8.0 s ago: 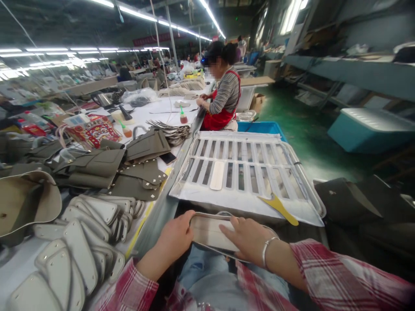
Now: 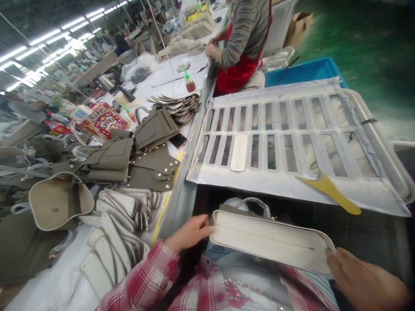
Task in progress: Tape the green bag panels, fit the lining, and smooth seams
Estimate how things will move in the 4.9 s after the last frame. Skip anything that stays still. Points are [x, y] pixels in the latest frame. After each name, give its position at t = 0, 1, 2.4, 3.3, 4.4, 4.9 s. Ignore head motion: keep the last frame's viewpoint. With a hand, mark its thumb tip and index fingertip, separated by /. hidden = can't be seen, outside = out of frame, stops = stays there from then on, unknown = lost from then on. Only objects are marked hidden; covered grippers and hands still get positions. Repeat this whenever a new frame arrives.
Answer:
olive green bag with cream lining: [270, 240] [257, 240] [264, 237] [283, 255] [263, 243] [255, 237]
left hand: [216, 227]/[206, 230] [322, 310]/[321, 274] [213, 224]/[215, 212] [288, 242]/[297, 242] [250, 228]/[268, 228] [212, 218]/[230, 214]
right hand: [342, 271]/[325, 267] [329, 249]/[339, 273] [307, 247]/[324, 257] [321, 248]/[316, 249] [271, 226]/[259, 228] [236, 215]/[228, 214]

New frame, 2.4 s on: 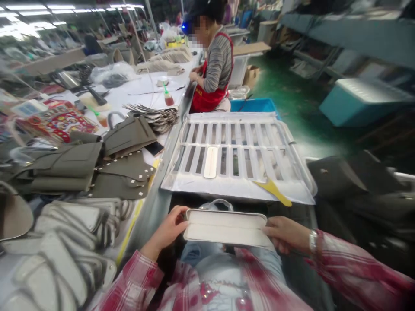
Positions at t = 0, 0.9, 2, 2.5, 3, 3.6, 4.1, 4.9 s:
olive green bag with cream lining: [227, 228] [240, 239] [227, 233] [220, 228] [221, 225] [222, 230] stops
left hand: [186, 223]/[188, 213] [243, 228]/[249, 228] [217, 222]/[230, 220] [185, 218]/[201, 213] [182, 221]/[192, 211] [249, 254]/[247, 248] [251, 244]/[250, 250] [247, 237]/[247, 237]
right hand: [255, 231]/[266, 237] [262, 228]/[261, 231] [232, 217]/[224, 221] [206, 212]/[200, 214] [203, 214]/[197, 213] [267, 249]/[263, 246] [268, 246]/[265, 248] unknown

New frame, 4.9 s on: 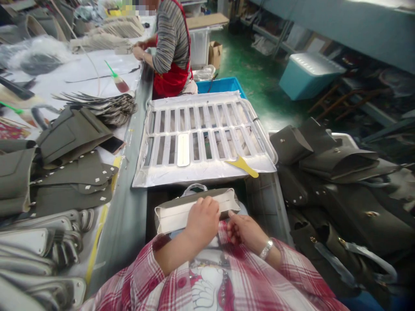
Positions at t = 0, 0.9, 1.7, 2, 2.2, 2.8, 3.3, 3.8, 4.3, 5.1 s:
olive green bag with cream lining: [196, 212] [195, 210] [185, 209] [185, 208] [191, 213] [219, 202] [205, 210] [203, 210] [201, 211] [200, 212]
yellow plastic scraper: [242, 166] [242, 166] [242, 166] [242, 166] [242, 166] [242, 166] [252, 159] [244, 196] [253, 199] [238, 197]
left hand: [218, 212]/[218, 213] [188, 219]/[187, 223] [157, 224]/[160, 226] [147, 226]/[149, 208] [158, 225]/[161, 206] [213, 211]/[223, 191] [222, 213]/[233, 188] [225, 167]/[239, 186] [227, 170]/[234, 194] [230, 176]/[229, 183]

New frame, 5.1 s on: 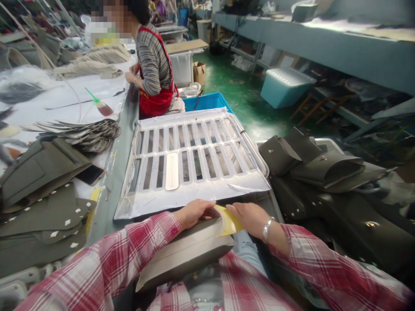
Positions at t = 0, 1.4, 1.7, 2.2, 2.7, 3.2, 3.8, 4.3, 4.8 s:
olive green bag with cream lining: [187, 253] [188, 251] [192, 254] [195, 256] [200, 250] [191, 257] [198, 246] [197, 242] [192, 238]
yellow plastic scraper: [231, 221] [229, 211] [232, 216] [236, 224] [242, 230] [270, 241] [254, 251] [251, 248] [245, 245]
left hand: [218, 203]/[218, 211] [214, 212]/[214, 223] [220, 217]/[220, 227] [224, 219]/[224, 226] [229, 218]/[234, 221] [230, 223]/[233, 227] [225, 255]/[225, 213] [221, 253]/[234, 217] [218, 251]/[234, 219]
right hand: [228, 205]/[234, 213] [210, 206]/[219, 204] [213, 210]/[222, 209] [218, 211]/[227, 213] [226, 214]/[234, 219] [267, 238]/[262, 243] [244, 247]/[247, 254] [239, 242]/[245, 251] [234, 239]/[241, 253]

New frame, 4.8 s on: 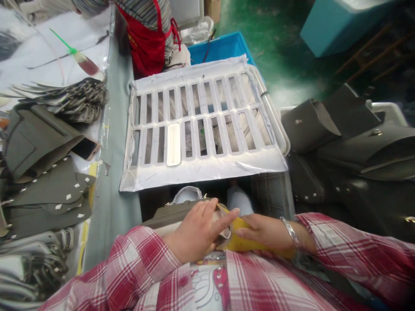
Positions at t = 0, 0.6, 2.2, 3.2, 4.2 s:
olive green bag with cream lining: [187, 225] [186, 218] [184, 226] [179, 229] [164, 255]
yellow plastic scraper: [246, 237] [235, 231] hidden hidden [176, 224]
left hand: [215, 238]/[237, 211] [209, 235]/[229, 206] [218, 246]/[217, 206] [217, 250]/[218, 210] [100, 257]/[109, 230]
right hand: [234, 232]/[241, 244] [231, 233]/[225, 240] unknown

